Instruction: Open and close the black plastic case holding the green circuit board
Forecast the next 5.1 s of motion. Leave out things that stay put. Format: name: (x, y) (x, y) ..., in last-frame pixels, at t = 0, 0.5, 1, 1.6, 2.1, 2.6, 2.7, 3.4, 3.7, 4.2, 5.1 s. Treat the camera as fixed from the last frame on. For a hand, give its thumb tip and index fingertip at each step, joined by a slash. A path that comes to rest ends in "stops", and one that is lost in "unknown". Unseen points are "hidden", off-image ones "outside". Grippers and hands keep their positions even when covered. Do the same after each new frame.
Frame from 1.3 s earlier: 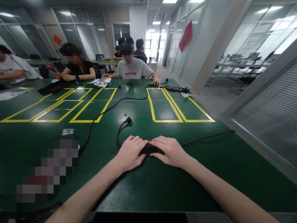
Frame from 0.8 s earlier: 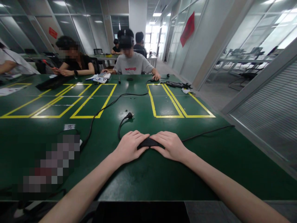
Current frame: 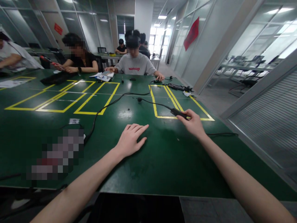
black plastic case lid: (180, 113) (196, 118) (200, 116) hidden hidden hidden hidden (149, 135) (149, 131) stops
black plastic case base: (180, 115) (196, 120) (196, 122) (196, 122) (193, 121) (147, 143) (146, 149) (154, 152) stops
green circuit board with power cords: hidden hidden (201, 121) (204, 119) (200, 119) (149, 140) (146, 145) (148, 143) (149, 138) (149, 136) (149, 143)
left hand: (145, 137)/(150, 126) (146, 140)/(147, 137) (147, 141)/(147, 140) (147, 141)/(147, 141) (147, 142)/(147, 141) (149, 145)/(149, 137) (150, 149)/(147, 141) (148, 153)/(152, 131) (147, 143)/(148, 134) (140, 136)/(141, 136) (144, 142)/(143, 143)
right hand: (177, 116)/(181, 116) (193, 121)/(198, 119) (204, 118)/(203, 117) (199, 118)/(202, 116) (192, 121)/(195, 119) (150, 144)/(146, 137) (146, 150)/(141, 143) (147, 147)/(143, 139) (150, 143)/(145, 135) (152, 138)/(149, 132) (156, 141)/(155, 143)

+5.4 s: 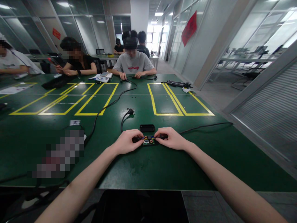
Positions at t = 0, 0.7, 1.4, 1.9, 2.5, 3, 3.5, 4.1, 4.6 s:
black plastic case lid: (147, 128) (147, 128) (147, 128) (148, 129) (148, 131) (148, 131) (149, 131) (149, 134) (149, 137)
left hand: (143, 141)/(143, 141) (142, 139)/(144, 139) (139, 132)/(141, 132) (141, 130)/(141, 127) (140, 129)/(140, 128) (141, 128)/(140, 129) (143, 130)/(141, 130) (144, 134)/(143, 133) (144, 136)/(145, 134)
right hand: (156, 139)/(155, 140) (156, 138)/(154, 138) (156, 129)/(155, 130) (154, 129)/(153, 126) (154, 131)/(153, 127) (154, 131)/(153, 128) (154, 132)/(154, 129) (155, 138)/(154, 134) (156, 142)/(153, 136)

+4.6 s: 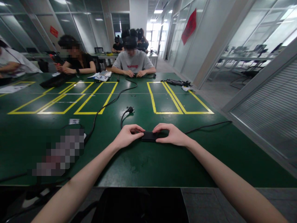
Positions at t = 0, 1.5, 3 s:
black plastic case lid: (149, 135) (154, 135) (156, 134)
black plastic case base: (149, 139) (154, 140) (155, 138)
left hand: (144, 134)/(145, 132) (148, 141)/(152, 131) (149, 138)/(154, 134)
right hand: (156, 141)/(153, 135) (154, 128)/(157, 138) (153, 139)/(153, 134)

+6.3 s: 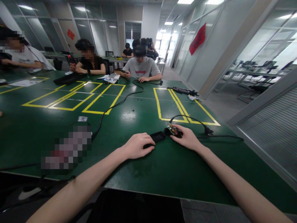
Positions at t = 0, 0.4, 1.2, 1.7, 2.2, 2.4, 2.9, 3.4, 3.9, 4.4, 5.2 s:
black plastic case base: (158, 137) (144, 142) (144, 144) (146, 142) (150, 144) stops
green circuit board with power cords: (174, 131) (158, 159) (159, 140) (153, 137) (151, 136) (151, 136) (151, 135) (150, 134) (151, 133) (150, 141) (150, 139)
left hand: (153, 148)/(154, 149) (148, 141)/(147, 142) (140, 138)/(145, 138) (146, 144)/(148, 135) (146, 141)/(142, 134) (145, 140)/(142, 133) (144, 141)/(147, 132) (140, 132)/(143, 131) (141, 130)/(143, 130) (141, 144)/(140, 139) (140, 137)/(141, 137)
right hand: (171, 135)/(169, 127) (156, 165)/(148, 156) (156, 144)/(155, 138) (151, 141)/(149, 136) (153, 142)/(150, 132) (153, 142)/(150, 133) (151, 139)/(149, 133) (158, 134)/(155, 131) (158, 131)/(157, 133) (156, 139)/(154, 140) (157, 140)/(157, 140)

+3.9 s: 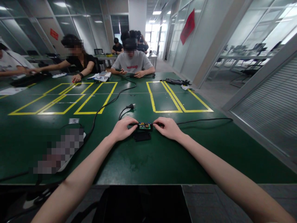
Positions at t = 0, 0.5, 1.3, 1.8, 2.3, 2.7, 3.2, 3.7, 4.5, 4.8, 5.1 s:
black plastic case base: (143, 137) (143, 137) (143, 137) (144, 135) (145, 134) (145, 134) (146, 135) (145, 136) (145, 135) (146, 135) (148, 133)
green circuit board with power cords: (145, 126) (143, 134) (144, 133) (144, 133) (144, 133) (144, 133) (144, 133) hidden hidden hidden hidden
left hand: (137, 126)/(139, 125) (137, 139)/(136, 135) (136, 132)/(137, 133) (137, 131)/(135, 135) (137, 125)/(137, 127) (139, 127)/(140, 123) (141, 136)/(142, 129) (141, 138)/(142, 131) (142, 138)/(142, 131) (142, 137)/(141, 132) (145, 134)/(145, 129)
right hand: (154, 125)/(153, 127) (151, 132)/(150, 134) (153, 133)/(153, 133) (152, 136)/(153, 135) (152, 123)/(151, 121) (151, 126)/(149, 123) (151, 136)/(150, 131) (150, 136)/(148, 131) (148, 137)/(149, 134) (148, 138)/(150, 133) (147, 136)/(148, 131)

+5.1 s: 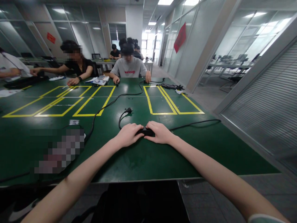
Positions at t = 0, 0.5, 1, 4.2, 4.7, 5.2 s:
black plastic case base: (146, 134) (145, 133) (145, 132) hidden hidden (180, 116)
left hand: (143, 134)/(143, 131) (143, 135)/(145, 129) (144, 129)/(144, 127) (146, 136)/(150, 132) stops

